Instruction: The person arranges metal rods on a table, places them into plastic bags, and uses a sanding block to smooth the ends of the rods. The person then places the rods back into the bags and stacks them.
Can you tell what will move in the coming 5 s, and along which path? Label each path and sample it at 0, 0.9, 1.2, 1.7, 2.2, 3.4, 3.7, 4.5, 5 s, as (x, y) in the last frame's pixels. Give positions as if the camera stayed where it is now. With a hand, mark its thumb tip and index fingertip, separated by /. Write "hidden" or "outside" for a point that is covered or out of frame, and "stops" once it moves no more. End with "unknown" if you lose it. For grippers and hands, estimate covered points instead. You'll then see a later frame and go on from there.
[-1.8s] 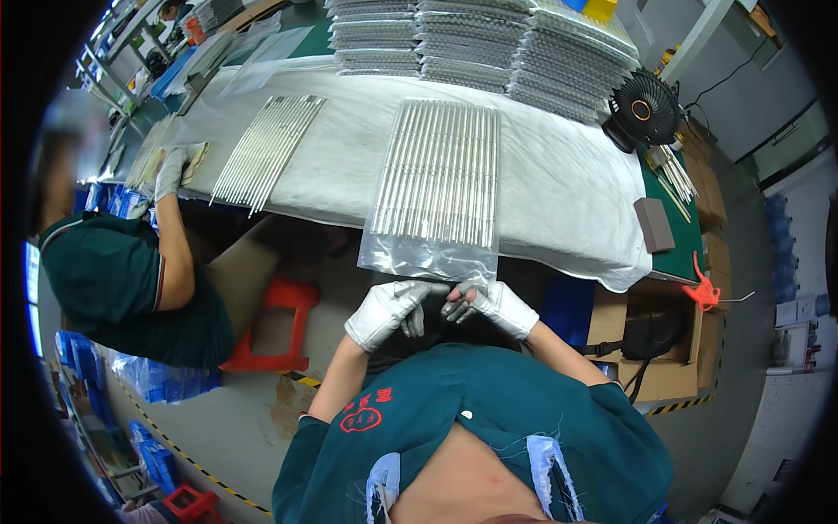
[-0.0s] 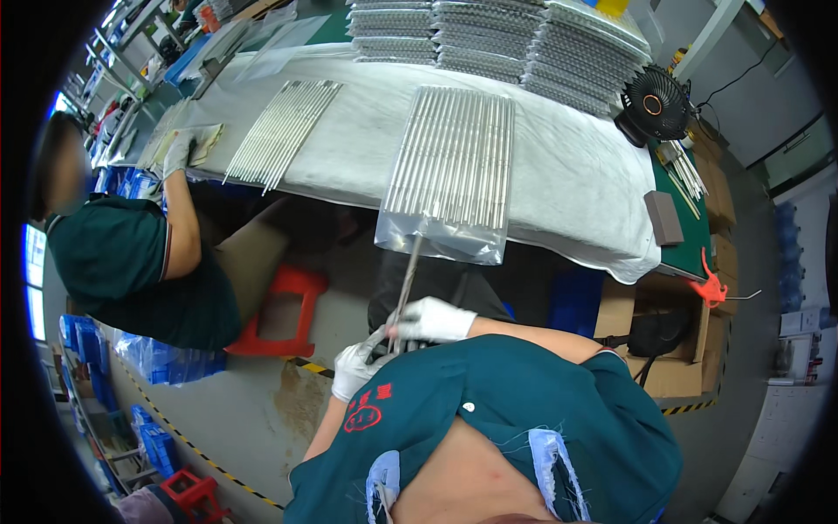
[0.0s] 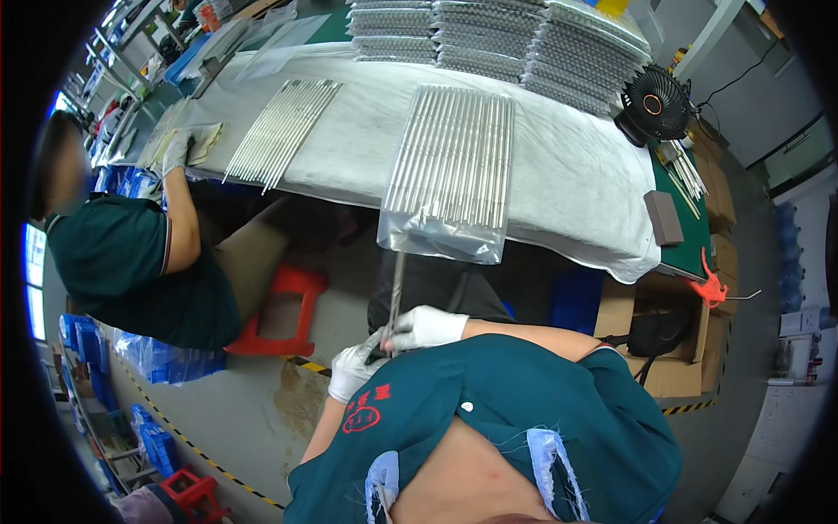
single metal rod: (395, 301) (535, 248) stops
gray-brown sanding block: (663, 217) (663, 217) (661, 217) (613, 197) (606, 204) (583, 212) (584, 210) (568, 218) (578, 218)
left hand: (389, 357)/(383, 338) (526, 275)/(527, 302) (528, 278)/(531, 305) (531, 278)/(534, 307) (540, 281)/(539, 307) (545, 265)/(552, 271) (545, 264)/(553, 271) (544, 261)/(553, 271) (530, 256)/(550, 268)
right hand: (390, 339)/(389, 336) (593, 242)/(587, 239) (655, 236)/(682, 220) (612, 229)/(626, 196) (604, 236)/(615, 205) (585, 248)/(574, 219) (591, 250)/(580, 221) (580, 261)/(567, 233) (582, 257)/(569, 228)

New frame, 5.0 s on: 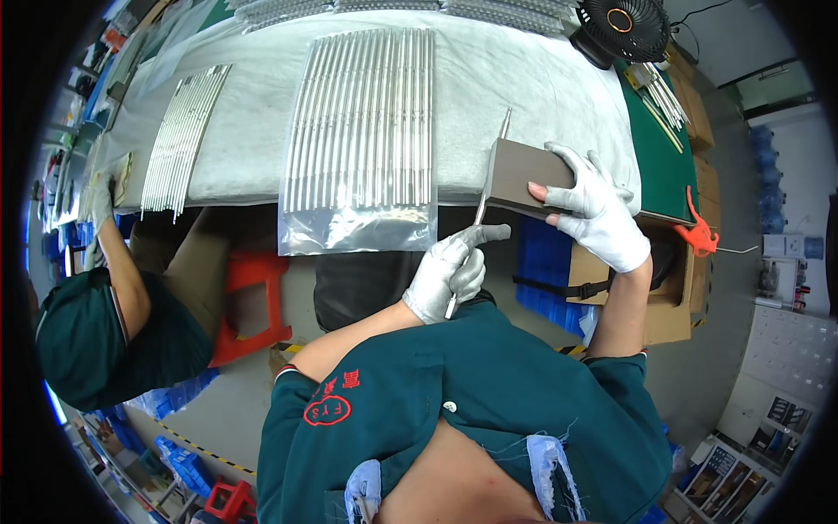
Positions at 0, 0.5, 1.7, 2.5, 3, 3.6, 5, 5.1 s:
single metal rod: (481, 214) (479, 209) (486, 209) (490, 209) (492, 208) (325, 320) (395, 222) (393, 191)
gray-brown sanding block: (529, 178) (564, 172) (492, 169) (510, 175) (652, 144) (641, 159) stops
left hand: (472, 228)/(503, 234) (473, 227)/(493, 236) (475, 218)/(487, 248) (479, 218)/(489, 245) (475, 223)/(486, 260) (303, 360)/(314, 374) (385, 254)/(389, 231) (403, 261)/(404, 249)
right hand: (542, 217)/(520, 185) (575, 219)/(568, 181) (525, 221)/(506, 186) (536, 225)/(520, 193) (638, 181)/(651, 148) (398, 252)/(384, 195) (391, 266)/(387, 281) (389, 280)/(389, 290)

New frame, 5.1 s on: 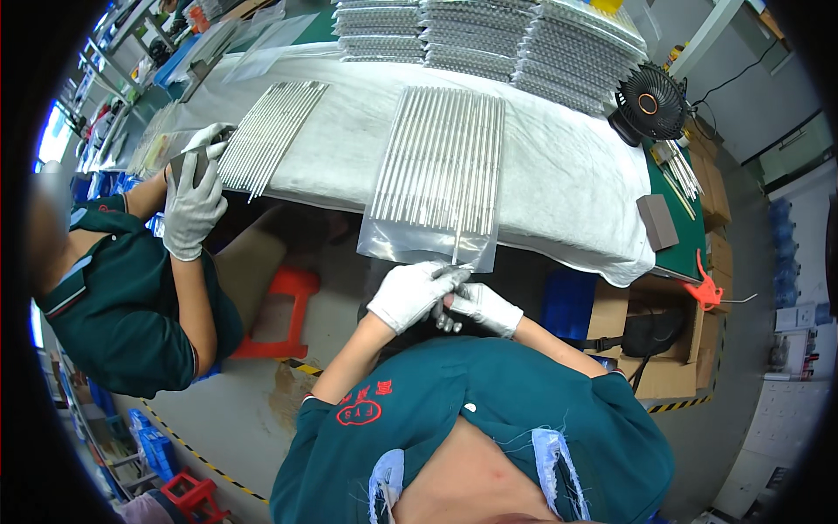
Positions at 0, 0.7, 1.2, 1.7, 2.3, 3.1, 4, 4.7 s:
left hand: (458, 283)/(458, 276) (455, 244)/(464, 258) (361, 217)/(389, 235) (376, 226)/(384, 238) (387, 228)/(395, 251) (404, 244)/(416, 245) (383, 243)/(391, 241) (382, 242)/(393, 248)
right hand: (442, 298)/(437, 310) (513, 248)/(470, 270) (494, 248)/(483, 269) (495, 256)/(485, 275) (479, 237)/(504, 177) (504, 230)/(512, 175) (482, 231)/(479, 177) (468, 226)/(464, 172)

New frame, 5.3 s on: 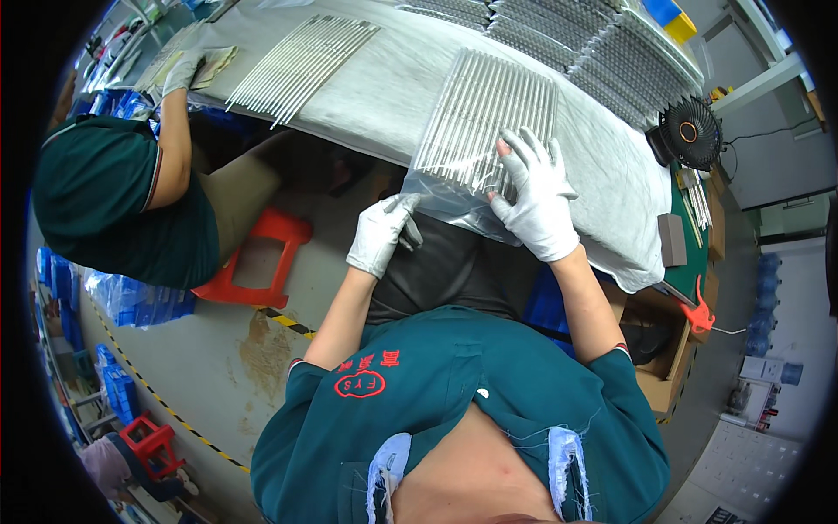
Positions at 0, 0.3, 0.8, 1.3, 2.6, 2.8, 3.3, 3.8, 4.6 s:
left hand: (414, 198)/(422, 210) (413, 199)/(421, 207) (413, 200)/(421, 205) (414, 199)/(423, 204) (413, 196)/(418, 202) (413, 196)/(419, 202) (411, 197)/(416, 200) (418, 170)/(420, 181) (386, 186)/(391, 213)
right hand: (496, 193)/(502, 142) (491, 191)/(493, 135) (481, 186)/(479, 137) (469, 184)/(465, 136) (444, 176)/(432, 128) (437, 173)/(424, 126) (428, 167)/(418, 131) (469, 271)/(445, 270) (514, 249)/(492, 266)

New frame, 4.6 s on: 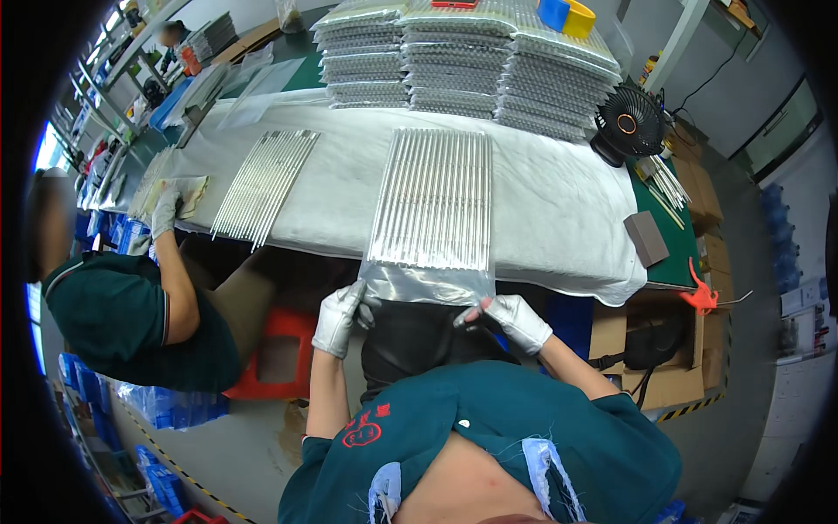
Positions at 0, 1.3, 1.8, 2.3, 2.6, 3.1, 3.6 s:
left hand: (357, 281)/(369, 303) (337, 286)/(361, 305) (373, 268)/(385, 284) (369, 278)/(379, 301) (350, 289)/(373, 312) (364, 280)/(374, 306) (329, 303)/(348, 313)
right hand: (480, 307)/(468, 327) (503, 288)/(469, 300) (483, 273)/(461, 288) (488, 287)/(474, 308) (490, 300)/(477, 317) (491, 345)/(482, 349) (557, 40)/(572, 8)

